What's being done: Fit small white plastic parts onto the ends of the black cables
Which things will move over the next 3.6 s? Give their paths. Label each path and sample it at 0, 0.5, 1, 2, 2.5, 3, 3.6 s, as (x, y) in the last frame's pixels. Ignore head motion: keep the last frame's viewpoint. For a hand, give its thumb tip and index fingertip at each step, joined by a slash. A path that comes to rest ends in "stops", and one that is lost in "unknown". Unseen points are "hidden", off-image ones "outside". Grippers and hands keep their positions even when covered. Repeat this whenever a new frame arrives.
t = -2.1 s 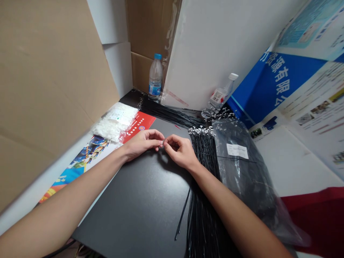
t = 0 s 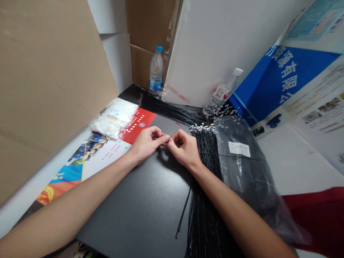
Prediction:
thin black cable: (178, 143) (177, 142) (178, 142) (217, 181) (213, 183) hidden hidden
left hand: (171, 137)/(159, 137) (170, 134)/(157, 135) (169, 135)/(158, 136) (157, 127)/(157, 127) (143, 132)/(149, 133) (148, 140)/(149, 140) (151, 138)/(152, 141)
right hand: (169, 139)/(173, 144) (168, 137)/(167, 140) (169, 137)/(168, 140) (222, 116)/(223, 131) (206, 137)/(210, 144) (205, 128)/(209, 135) (156, 114)/(155, 110)

